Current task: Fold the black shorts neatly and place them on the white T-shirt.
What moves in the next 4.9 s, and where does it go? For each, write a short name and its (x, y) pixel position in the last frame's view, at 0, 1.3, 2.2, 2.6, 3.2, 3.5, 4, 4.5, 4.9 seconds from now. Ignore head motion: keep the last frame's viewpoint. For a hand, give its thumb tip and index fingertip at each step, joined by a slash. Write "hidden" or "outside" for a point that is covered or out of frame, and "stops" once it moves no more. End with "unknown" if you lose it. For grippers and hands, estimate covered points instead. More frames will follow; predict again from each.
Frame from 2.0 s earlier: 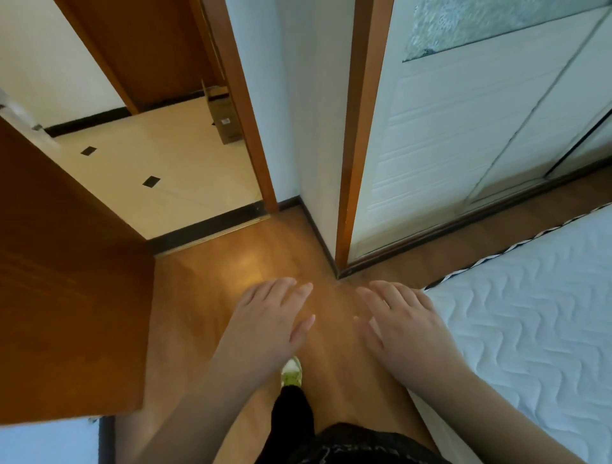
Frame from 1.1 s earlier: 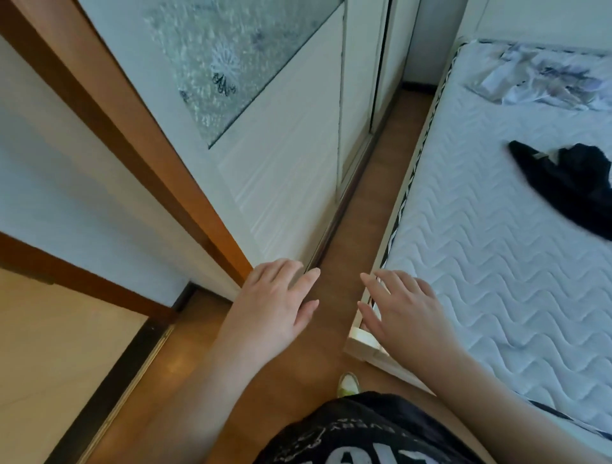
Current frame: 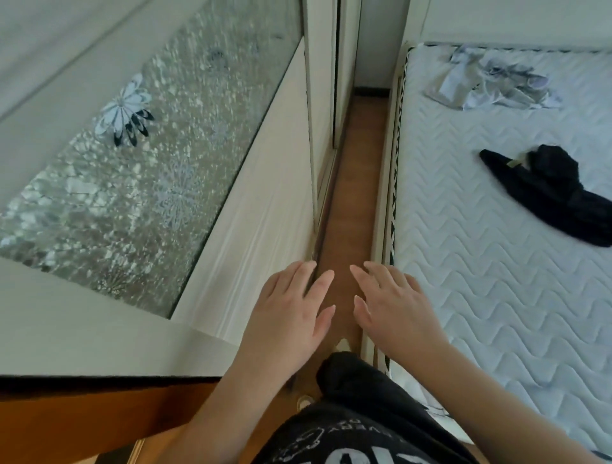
black drawstring shorts: (553, 195) (553, 195) (553, 195) (553, 195) (553, 195) (553, 195) (553, 195) (566, 175) (553, 179)
left hand: (327, 306)/(321, 276) (465, 90)/(465, 84) (525, 96)/(542, 94) (516, 91)/(533, 90) (524, 94)/(539, 96) (531, 133)/(547, 137) (516, 174)/(537, 173) (512, 177)/(515, 185) (508, 169)/(507, 175)
right hand: (358, 299)/(359, 269) (471, 119)/(477, 110) (545, 110)/(570, 111) (540, 104)/(565, 104) (542, 108)/(565, 113) (538, 137)/(560, 144) (538, 181)/(552, 189) (536, 182)/(543, 202) (540, 192)/(541, 203)

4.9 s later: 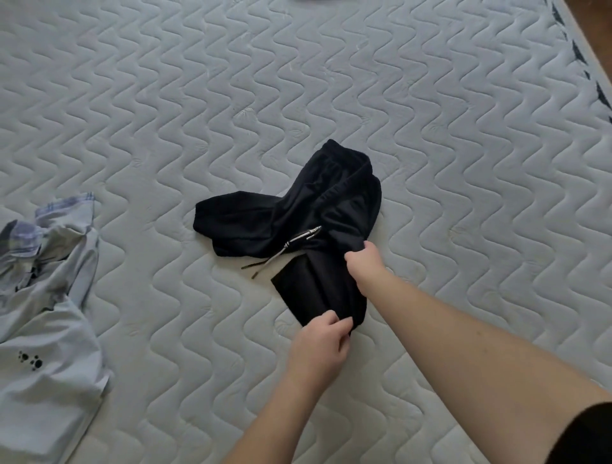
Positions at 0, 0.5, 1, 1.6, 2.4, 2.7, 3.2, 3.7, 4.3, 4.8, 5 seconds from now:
black drawstring shorts: (311, 234) (340, 286) (366, 348) (344, 376) outside outside (468, 443) (401, 362) (348, 343) (332, 324) (339, 365)
left hand: (343, 330)/(347, 323) (331, 272)/(331, 267) (381, 363)/(366, 324) outside/(411, 430) outside outside outside unknown
right hand: (347, 255)/(353, 247) (408, 299)/(380, 278) (471, 383)/(439, 362) (442, 416)/(388, 413) unknown

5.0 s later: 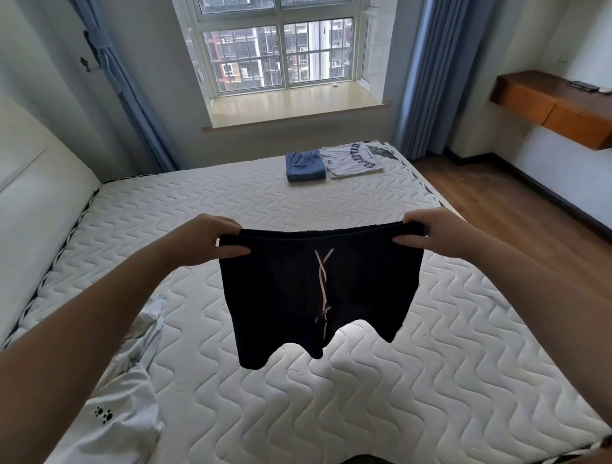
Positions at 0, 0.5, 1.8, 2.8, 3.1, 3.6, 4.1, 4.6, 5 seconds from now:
black drawstring shorts: (320, 287) (327, 299) (332, 292) (354, 300) (358, 306) (333, 297) (331, 283) (328, 307) (369, 322)
left hand: (248, 250)/(244, 250) (263, 226)/(267, 229) (312, 248)/(304, 220) (320, 296)/(315, 226) (337, 274)/(337, 252) (328, 265)/(326, 253) (312, 239)/(327, 212) (283, 267)/(298, 239) (297, 299)/(311, 275)
right hand: (393, 240)/(411, 236) (384, 215)/(382, 219) (362, 226)/(328, 229) (330, 260)/(339, 250) (346, 261)/(354, 254) (384, 287)/(375, 298) (401, 301)/(379, 313) (416, 314)/(406, 304) (488, 306)/(474, 302)

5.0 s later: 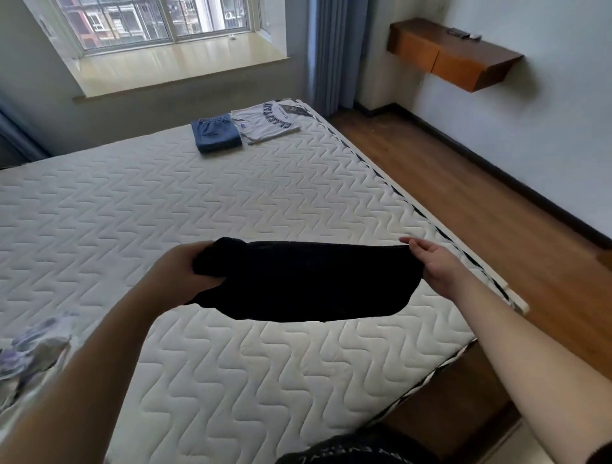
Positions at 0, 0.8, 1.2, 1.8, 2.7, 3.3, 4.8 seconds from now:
black drawstring shorts: (308, 282) (381, 339) (350, 360) (251, 391) (252, 381) (267, 375) (268, 371)
left hand: (228, 278)/(236, 250) (324, 380)/(317, 380) (304, 440)/(293, 430) outside (235, 375)/(233, 359) (249, 327)/(252, 330) (258, 333)/(255, 321)
right hand: (408, 241)/(397, 241) (419, 280)/(415, 287) (359, 289)/(353, 294) (254, 315)/(246, 321) (290, 325)/(285, 313) (296, 327)/(292, 327) (292, 312)/(301, 315)

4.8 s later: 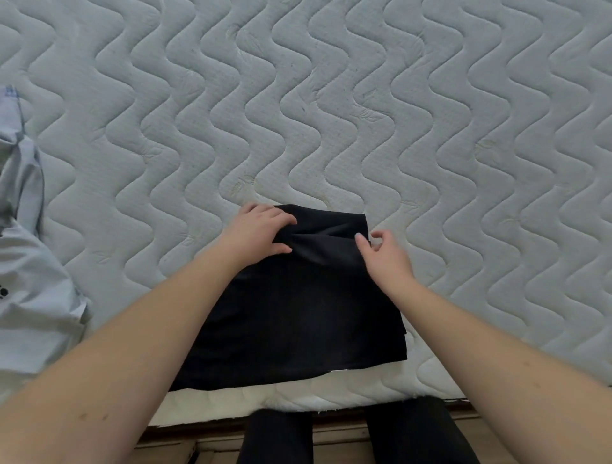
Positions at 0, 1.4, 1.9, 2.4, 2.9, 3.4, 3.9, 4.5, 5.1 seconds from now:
black drawstring shorts: (292, 311) (285, 303) (287, 300) (278, 314) (267, 323) (267, 328) (277, 322) (281, 323) (283, 323)
left hand: (292, 246)/(294, 221) (263, 215)/(269, 214) (281, 225)/(266, 203) (276, 259)/(283, 241) (278, 324)/(291, 301) (304, 297)/(304, 286) (307, 264)/(304, 261) (303, 261)/(300, 261) (311, 268)/(310, 266)
right hand: (358, 234)/(370, 236) (348, 223)/(354, 221) (332, 230)/(337, 196) (373, 236)/(352, 227) (388, 285)/(367, 268) (374, 256)/(379, 257) (360, 254)/(373, 251) (383, 259)/(389, 258) (380, 249)/(383, 257)

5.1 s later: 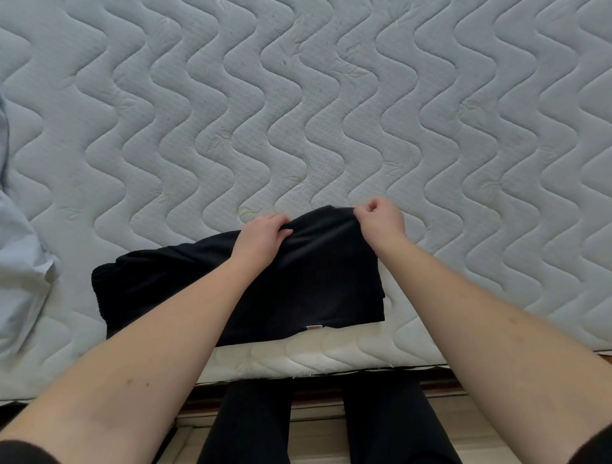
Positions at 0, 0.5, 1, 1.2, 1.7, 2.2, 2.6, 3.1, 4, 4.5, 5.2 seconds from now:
black drawstring shorts: (258, 282) (259, 281) (262, 279) (264, 278) (274, 283) (267, 270) (273, 284) (378, 284) (281, 282) (257, 283) (268, 279)
left hand: (289, 228)/(288, 227) (298, 235)/(299, 225) (307, 222)/(305, 213) (338, 215)/(335, 204) (359, 237)/(369, 219) (362, 229)/(369, 211) (366, 226)/(377, 222) (472, 223)/(488, 210) (229, 240)/(256, 240) (201, 262)/(210, 244) (230, 267)/(219, 237)
right hand: (359, 208)/(363, 216) (341, 210)/(338, 189) (382, 214)/(377, 203) (363, 225)/(363, 232) (355, 258)/(364, 248) (368, 290)/(373, 280) (388, 284)/(385, 279) (497, 280)/(491, 280) (263, 319)/(266, 294) (212, 319)/(219, 297) (309, 200)/(326, 208)

